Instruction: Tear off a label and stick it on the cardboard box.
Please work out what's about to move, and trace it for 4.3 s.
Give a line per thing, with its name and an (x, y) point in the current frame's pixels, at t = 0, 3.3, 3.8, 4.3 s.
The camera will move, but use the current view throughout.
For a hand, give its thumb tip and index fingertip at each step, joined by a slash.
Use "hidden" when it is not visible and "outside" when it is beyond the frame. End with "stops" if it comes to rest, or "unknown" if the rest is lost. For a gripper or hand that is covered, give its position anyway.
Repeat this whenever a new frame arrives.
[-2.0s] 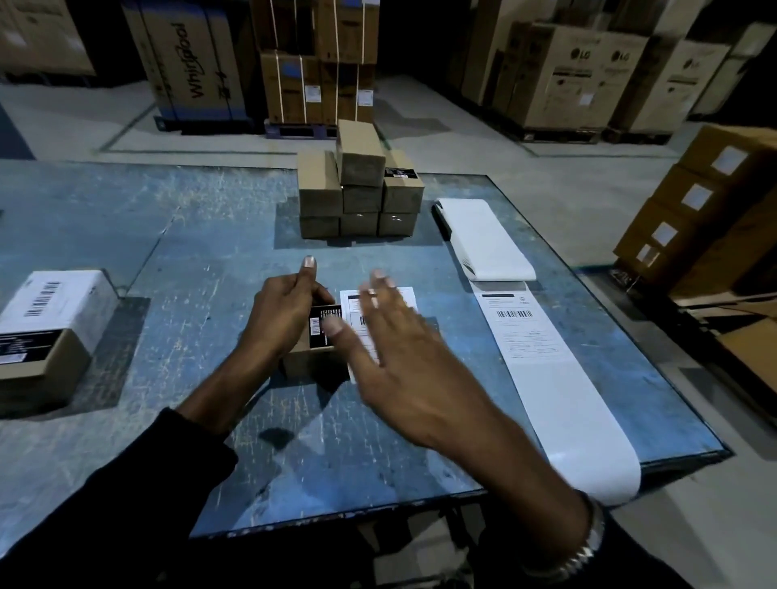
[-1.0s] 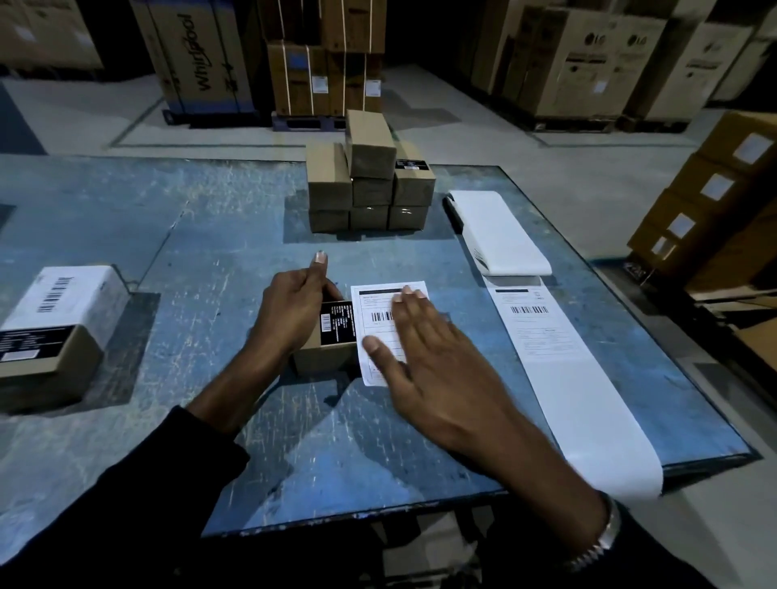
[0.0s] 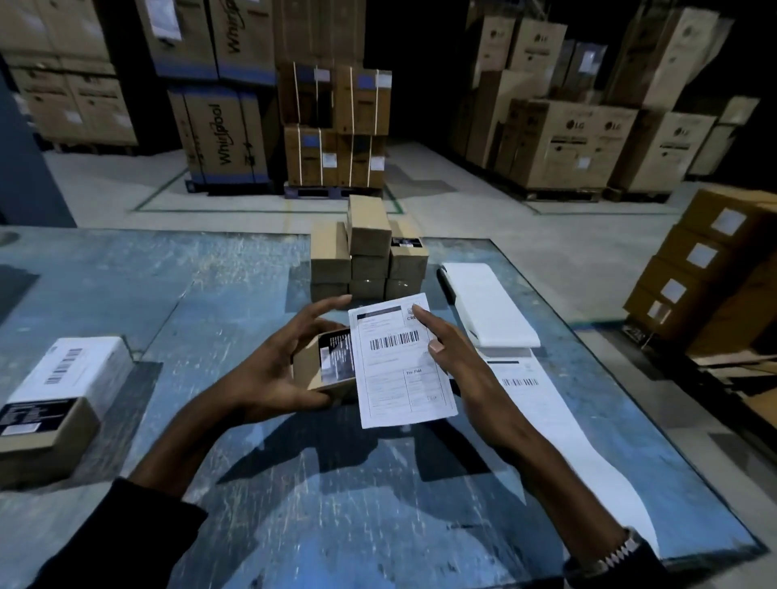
small cardboard box with black sticker: (367, 358) (369, 331) (358, 324) (345, 337)
white shipping label: (399, 362) (399, 348) (384, 351) (371, 364)
left hand: (331, 401)/(344, 305) (334, 363)/(351, 293) (349, 330)/(314, 281) (317, 313)/(311, 306)
right hand: (433, 341)/(412, 308) (424, 269)/(386, 311) (429, 290)/(398, 302) (413, 302)/(376, 317)

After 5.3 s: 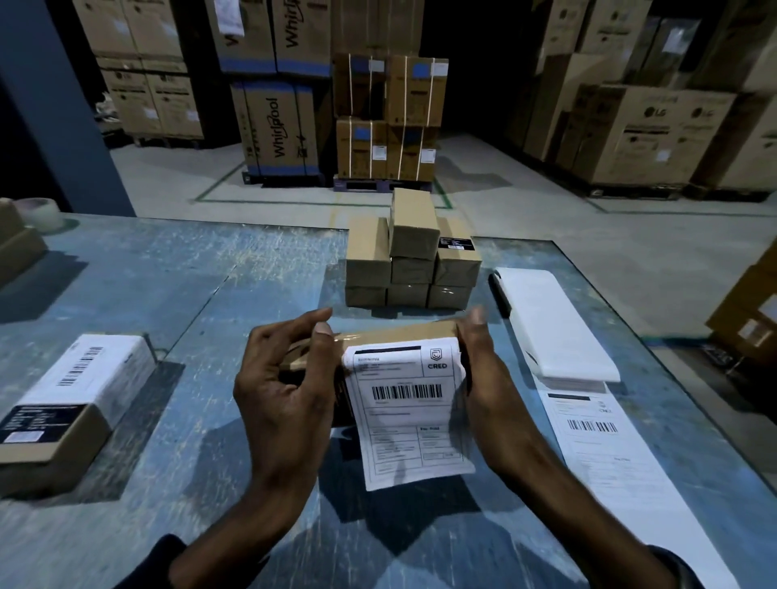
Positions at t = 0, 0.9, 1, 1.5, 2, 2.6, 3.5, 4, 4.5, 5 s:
small cardboard box with black sticker: (376, 370) (366, 380) (365, 376) (359, 374) (364, 377) (360, 367) (355, 367) (368, 352) (355, 357) (360, 362)
white shipping label: (408, 410) (392, 407) (389, 402) (381, 399) (392, 400) (392, 400) (385, 403) (404, 395) (392, 397) (395, 389)
left hand: (322, 328)/(325, 310) (309, 311)/(334, 331) (306, 311)/(332, 322) (304, 316)/(333, 333) (313, 308)/(333, 331) (313, 311)/(318, 327) (293, 307)/(314, 327) (343, 329)/(319, 326) (312, 310)/(301, 313) (314, 293)/(314, 320)
right hand: (471, 314)/(391, 352) (434, 331)/(398, 315) (426, 332)/(396, 310) (406, 338)/(383, 313) (417, 329)/(398, 345) (441, 321)/(387, 335) (424, 333)/(391, 320) (405, 350)/(401, 329) (439, 328)/(404, 298) (441, 319)/(405, 294)

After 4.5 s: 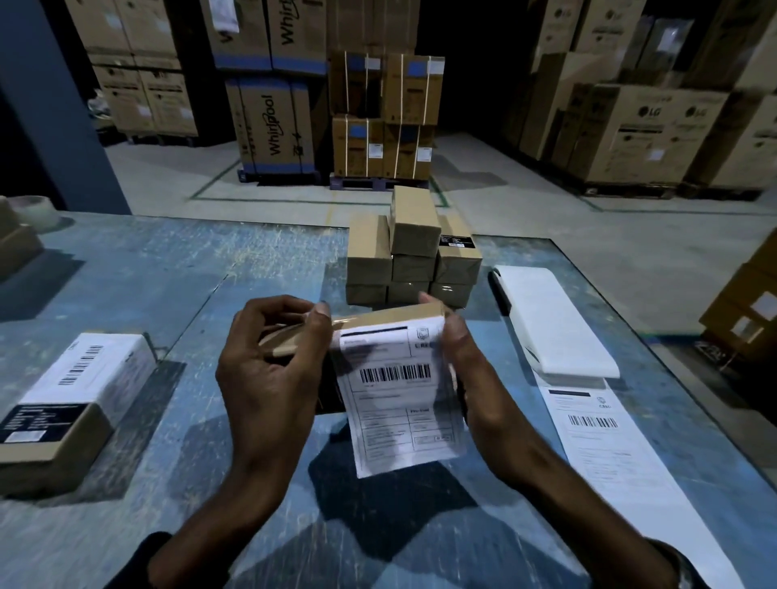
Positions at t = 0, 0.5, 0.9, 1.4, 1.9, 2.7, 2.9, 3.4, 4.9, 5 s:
small cardboard box with black sticker: (362, 355) (366, 360) (370, 357) (395, 351) (399, 346) (393, 402) (387, 412) (387, 415) hidden hidden
white shipping label: (398, 393) (401, 386) (404, 380) (440, 337) (438, 324) (418, 347) (412, 378) (415, 388) hidden hidden
left hand: (319, 308)/(306, 310) (320, 290)/(318, 318) (332, 303)/(322, 319) (374, 375)/(375, 317) (376, 395)/(371, 318) (378, 437)/(380, 380) (376, 432)/(388, 376) (373, 429)/(384, 369) unknown
right hand: (446, 325)/(409, 295) (447, 316)/(410, 291) (437, 317)/(398, 324) (464, 305)/(416, 330) (499, 317)/(445, 298) (441, 425)/(427, 361) (423, 436)/(414, 379) (427, 445)/(414, 364) unknown

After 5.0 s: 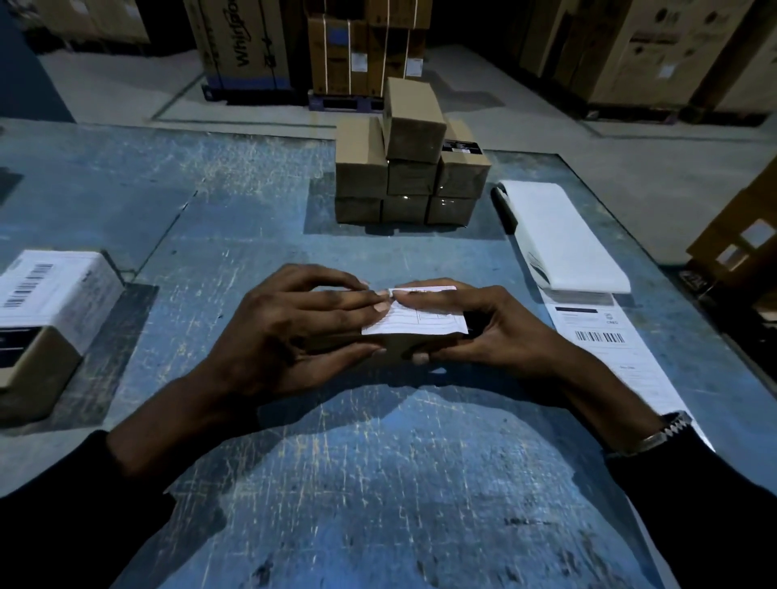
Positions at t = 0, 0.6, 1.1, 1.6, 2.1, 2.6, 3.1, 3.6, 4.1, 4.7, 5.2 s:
small cardboard box with black sticker: hidden (383, 326) (386, 326) (385, 328) (387, 329) (391, 329) (391, 330) (389, 329) (391, 290) (398, 295) (395, 288)
white shipping label: hidden (418, 308) (415, 313) (412, 310) (414, 313) (415, 311) (416, 311) (415, 310) (415, 275) (424, 280) (414, 259)

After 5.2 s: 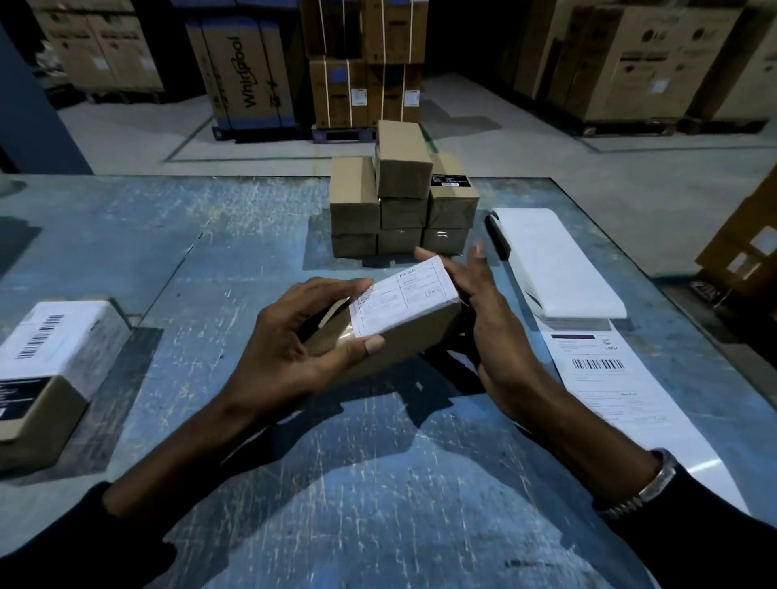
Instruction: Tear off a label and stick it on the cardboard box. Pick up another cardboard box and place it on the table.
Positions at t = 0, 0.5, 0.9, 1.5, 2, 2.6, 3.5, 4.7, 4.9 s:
small cardboard box with black sticker: (386, 325) (374, 343) (372, 342) (382, 339) (366, 367) (247, 371) (116, 367) (110, 372) (110, 372)
white shipping label: (403, 296) (395, 302) (396, 301) (396, 300) (384, 348) (263, 339) (134, 331) stops
small cardboard box with black sticker: (403, 159) (403, 159) (403, 159) (403, 159) (403, 159) (403, 159) (403, 159) (412, 144) (414, 249)
left hand: (379, 341)/(368, 290) (362, 328)/(374, 297) (365, 321)/(373, 294) (367, 327)/(378, 290) (367, 405)/(353, 357) (253, 418)/(216, 390) (122, 396)/(99, 377) (430, 166)/(390, 155) (362, 239)/(370, 248)
right hand: (472, 242)/(417, 246) (414, 300)/(431, 241) (424, 292)/(419, 248) (444, 272)/(422, 243) (422, 368)/(393, 298) (403, 353)/(393, 340) (403, 362)/(391, 357) (487, 271)/(484, 262) (479, 247)/(467, 250)

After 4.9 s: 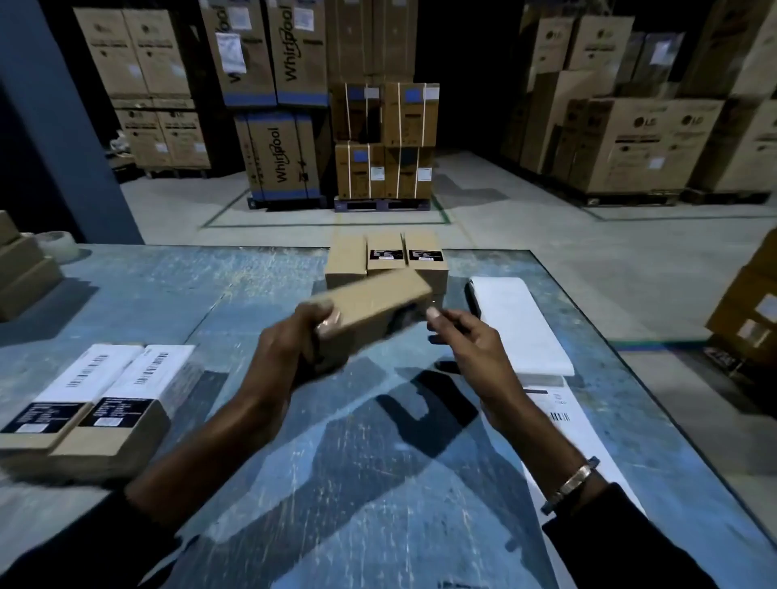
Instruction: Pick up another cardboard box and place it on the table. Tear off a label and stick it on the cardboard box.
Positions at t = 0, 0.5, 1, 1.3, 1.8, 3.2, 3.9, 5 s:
small cardboard box with black sticker: (370, 313) (356, 410) (363, 431) (369, 420) (361, 426) (369, 462) stops
white shipping label: (556, 430) (556, 430) (556, 430) (556, 430) (556, 430) (556, 430) (585, 541) (583, 540)
left hand: (331, 305)/(342, 311) (318, 354)/(327, 370) (355, 450)/(349, 372) (349, 442)/(350, 367) (358, 450)/(353, 388) outside outside outside
right hand: (430, 312)/(426, 314) (390, 371)/(389, 339) (368, 398)/(360, 356) (370, 408)/(363, 353) (405, 455)/(381, 380) outside outside (644, 571)/outside

